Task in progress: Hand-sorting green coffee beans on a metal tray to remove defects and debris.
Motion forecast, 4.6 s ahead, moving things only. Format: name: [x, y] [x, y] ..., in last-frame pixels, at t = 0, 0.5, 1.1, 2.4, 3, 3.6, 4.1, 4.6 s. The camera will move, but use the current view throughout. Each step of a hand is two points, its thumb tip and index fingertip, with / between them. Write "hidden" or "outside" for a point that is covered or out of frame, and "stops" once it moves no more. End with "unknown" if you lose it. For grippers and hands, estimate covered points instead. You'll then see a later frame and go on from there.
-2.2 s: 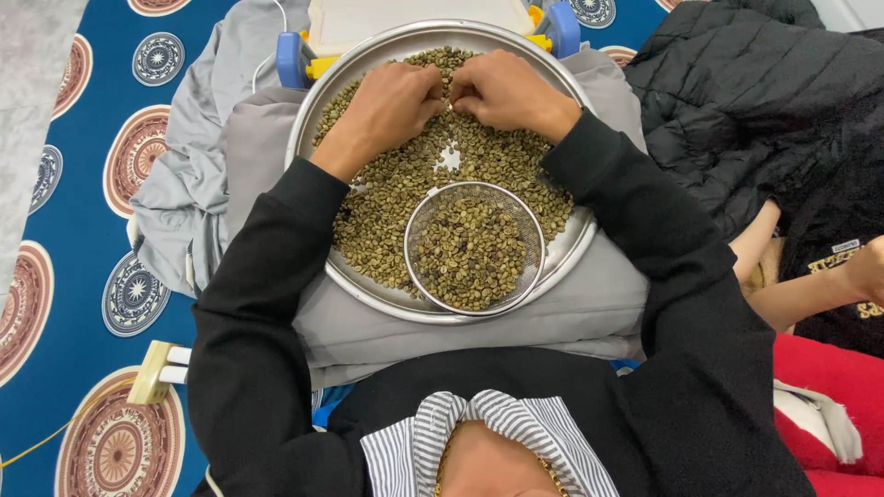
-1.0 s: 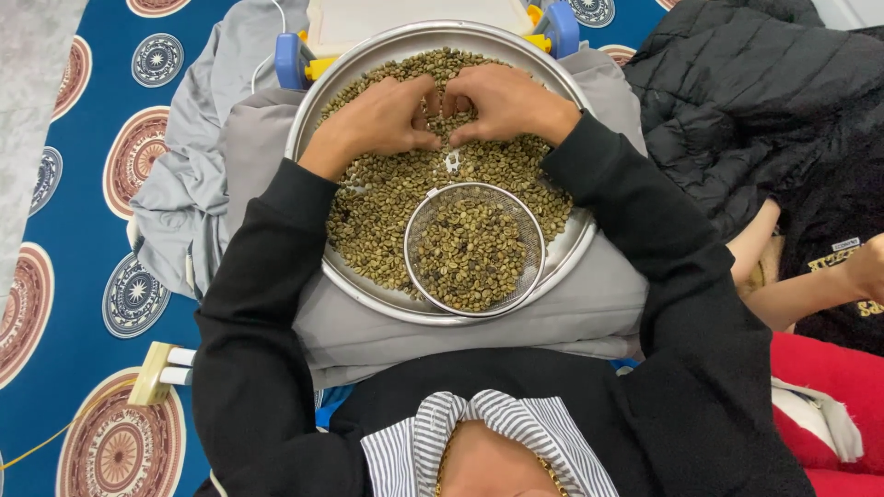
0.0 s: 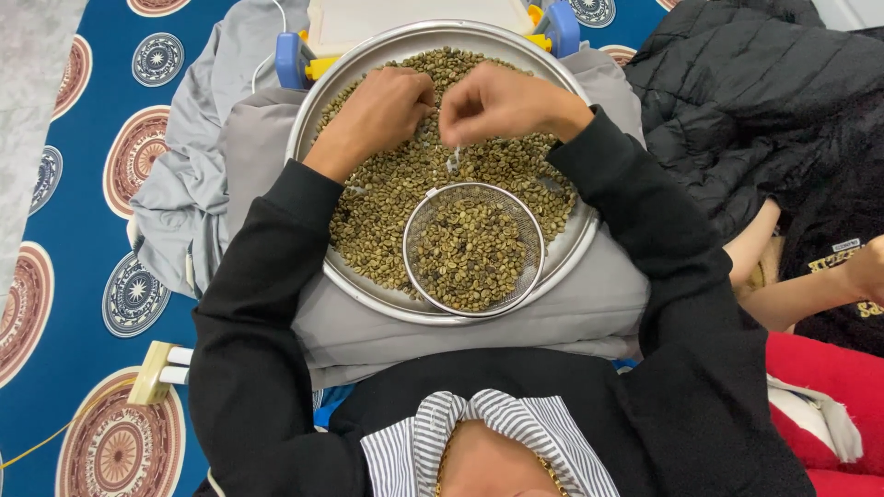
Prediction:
left hand: [417, 106]/[420, 108] [452, 136]/[426, 96] [434, 99]/[425, 99] [423, 98]/[423, 97] [448, 131]/[430, 106] [416, 102]/[422, 105] [414, 95]/[423, 97] [425, 99]/[430, 101]
right hand: [455, 148]/[450, 147] [452, 138]/[456, 104] [457, 106]/[463, 100] [453, 144]/[451, 109] [468, 105]/[468, 100] [451, 106]/[454, 105] [453, 105]/[462, 88] [466, 116]/[465, 107]

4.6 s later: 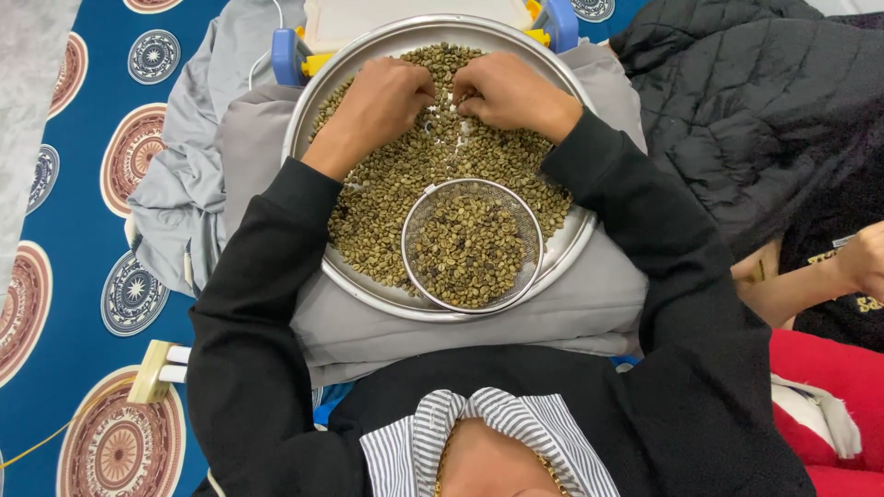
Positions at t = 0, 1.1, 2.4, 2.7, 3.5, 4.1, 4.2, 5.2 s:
left hand: [424, 95]/[429, 97] [471, 170]/[471, 161] [422, 94]/[423, 96] [418, 95]/[430, 91] [416, 91]/[424, 92] [414, 92]/[422, 90] [415, 92]/[419, 90] [461, 151]/[463, 153]
right hand: [465, 113]/[464, 103] [470, 101]/[462, 94] [465, 98]/[460, 70] [466, 99]/[458, 70] [447, 108]/[441, 103] [464, 131]/[456, 117] [464, 126]/[458, 114] [463, 98]/[469, 92]

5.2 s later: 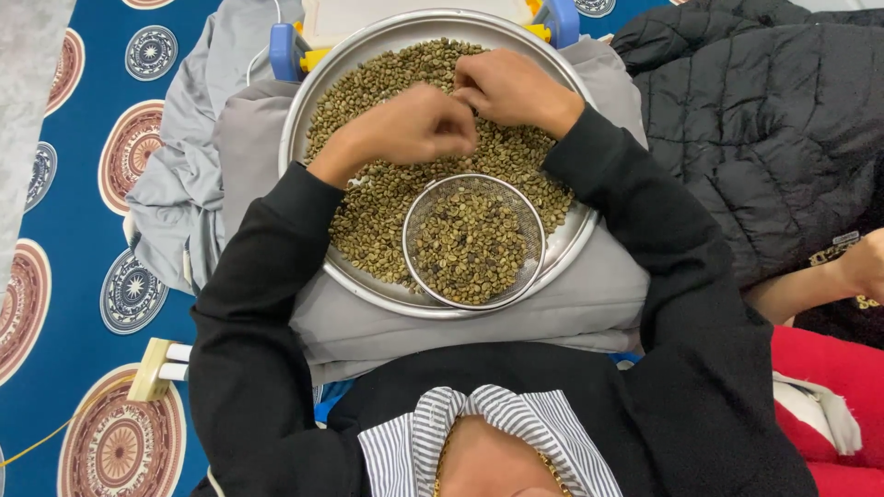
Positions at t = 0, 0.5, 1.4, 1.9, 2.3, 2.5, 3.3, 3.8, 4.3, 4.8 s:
dark coffee bean: hidden hidden hidden [444, 120] [457, 203] hidden hidden hidden hidden hidden
dark coffee bean: hidden hidden hidden hidden hidden hidden hidden hidden [445, 106] [472, 193]
left hand: [460, 149]/[462, 151] [432, 120]/[429, 108] [417, 91]/[430, 85] [428, 109]/[427, 107] [425, 98]/[423, 102] [416, 91]/[420, 96] [447, 110]/[439, 95] [439, 117]/[432, 114] [435, 100]/[436, 101] [438, 100]/[442, 104]
right hand: [462, 95]/[468, 89] [459, 95]/[462, 88] [461, 85]/[468, 85] [445, 109]/[450, 123] [468, 206]/[453, 200] [449, 131]/[451, 129] [468, 102]/[472, 92] [461, 96]/[468, 93] [454, 109]/[454, 108] [481, 188]/[470, 189]

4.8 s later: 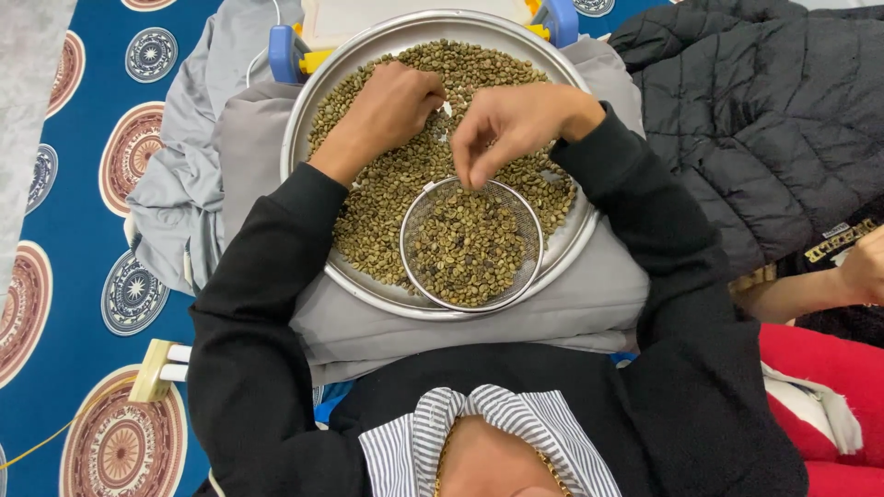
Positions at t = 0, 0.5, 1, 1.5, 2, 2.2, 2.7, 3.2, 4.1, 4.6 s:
dark coffee bean: hidden hidden hidden hidden hidden hidden hidden hidden [448, 78] [466, 187]
left hand: [436, 96]/[440, 100] [436, 98]/[441, 102] [470, 221]/[486, 212] [463, 183]/[482, 164] [388, 194]/[392, 102] [420, 159]/[430, 81] [439, 91]/[436, 81] [438, 75]/[426, 76] [441, 74]/[426, 77] [446, 89]/[430, 96]
right hand: [479, 185]/[468, 185] [460, 158]/[453, 157] [475, 99]/[473, 96] [481, 78]/[491, 77] [503, 180]/[489, 78] [486, 157]/[472, 73] [470, 84]/[462, 67] [460, 78]/[465, 73] [454, 80]/[458, 76] [472, 182]/[462, 181]

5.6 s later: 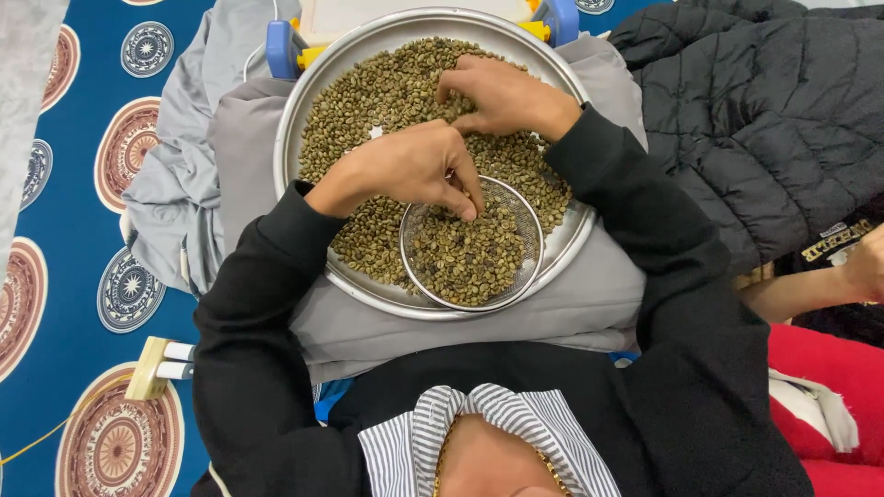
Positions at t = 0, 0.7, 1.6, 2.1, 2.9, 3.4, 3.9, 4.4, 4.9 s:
left hand: [470, 218]/[481, 207] [478, 157]/[472, 171] [413, 75]/[416, 77] [423, 87]/[415, 85] [423, 78]/[415, 79] [426, 76]/[427, 75] [462, 209]/[474, 205] [467, 119]/[469, 129] [407, 65]/[390, 72]
right hand: [461, 130]/[446, 98] [463, 83]/[458, 79] [455, 107]/[451, 74] [457, 83]/[463, 70] [452, 68]/[466, 70] [469, 174]/[466, 176] [455, 112]/[450, 92] [474, 86]/[472, 84] [463, 82]/[456, 61]

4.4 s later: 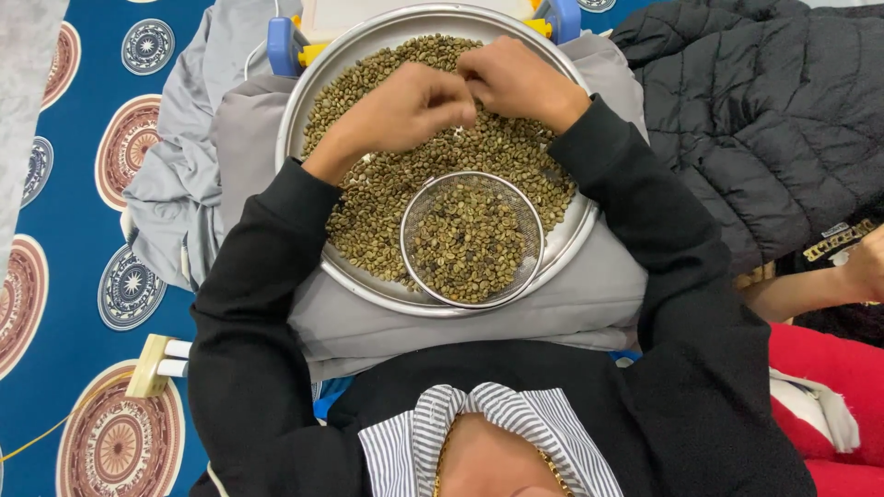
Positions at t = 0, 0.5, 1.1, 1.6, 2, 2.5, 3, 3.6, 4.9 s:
left hand: [468, 118]/[471, 129] [409, 66]/[392, 72] [403, 64]/[391, 66] [461, 86]/[453, 70] [436, 66]/[428, 74] [427, 67]/[411, 71] [466, 132]/[465, 131] [446, 101]/[441, 91] [467, 120]/[472, 116]
right hand: [476, 86]/[474, 84] [465, 82]/[458, 61] [479, 63]/[463, 56] [468, 75]/[473, 68] [465, 72]/[467, 69] [445, 93]/[445, 62] [468, 77]/[469, 70] [453, 81]/[458, 87] [469, 77]/[469, 72]

